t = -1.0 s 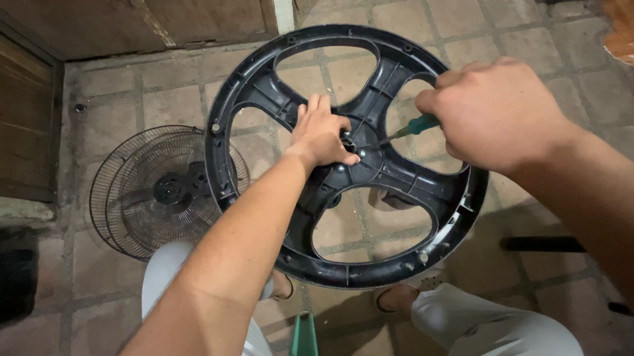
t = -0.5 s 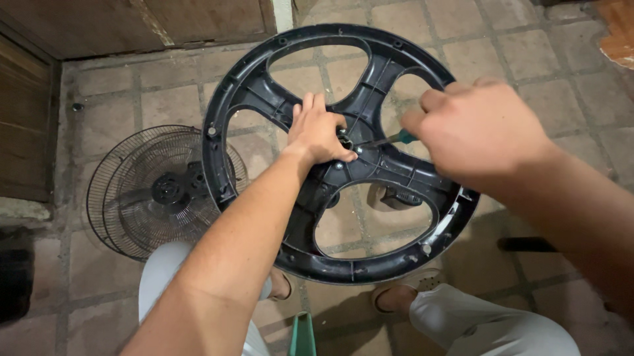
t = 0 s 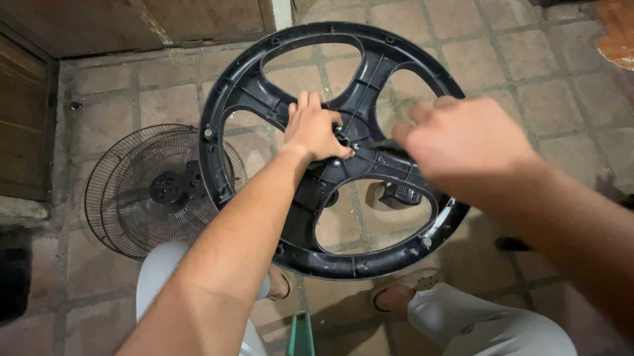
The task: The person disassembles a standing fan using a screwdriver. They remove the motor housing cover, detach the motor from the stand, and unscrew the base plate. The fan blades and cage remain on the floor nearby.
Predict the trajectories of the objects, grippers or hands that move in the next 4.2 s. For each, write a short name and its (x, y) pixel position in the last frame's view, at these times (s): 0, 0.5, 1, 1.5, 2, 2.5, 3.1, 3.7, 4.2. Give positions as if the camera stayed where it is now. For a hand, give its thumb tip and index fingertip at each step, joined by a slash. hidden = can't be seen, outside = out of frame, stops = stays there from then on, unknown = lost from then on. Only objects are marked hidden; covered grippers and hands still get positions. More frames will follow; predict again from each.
green-handled screwdriver: (393, 144) (395, 115) (381, 112) (371, 114) (385, 112) (380, 111) (385, 113) (385, 106) (395, 110)
right hand: (432, 151)/(410, 134) (394, 88)/(440, 112) (380, 96)/(395, 79) (390, 108)/(387, 102) (396, 93)/(399, 90) (367, 68)/(400, 66) (377, 107)/(400, 68) (387, 86)/(382, 58) (400, 67)/(425, 71)

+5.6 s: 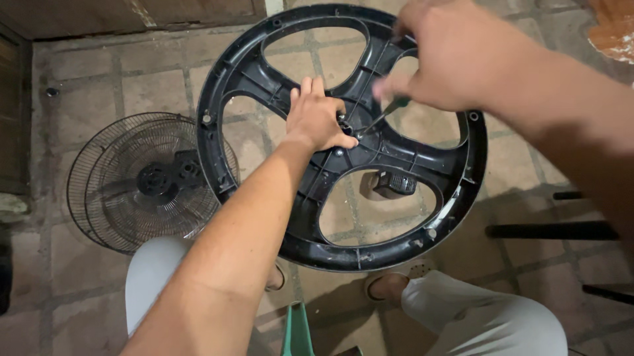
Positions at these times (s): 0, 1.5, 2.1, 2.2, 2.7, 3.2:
green-handled screwdriver: (398, 103) (387, 101) (407, 77) (408, 81) (410, 104) (408, 101)
left hand: (353, 149)/(341, 119) (350, 148)/(338, 118) (353, 147)/(336, 119) (353, 148)/(336, 118) (341, 135)/(328, 107) (308, 130)/(325, 109)
right hand: (387, 94)/(409, 43) (374, 93)/(388, 42) (415, 66)/(424, 27) (420, 64)/(435, 26) (415, 87)/(428, 75) (416, 77)/(429, 72)

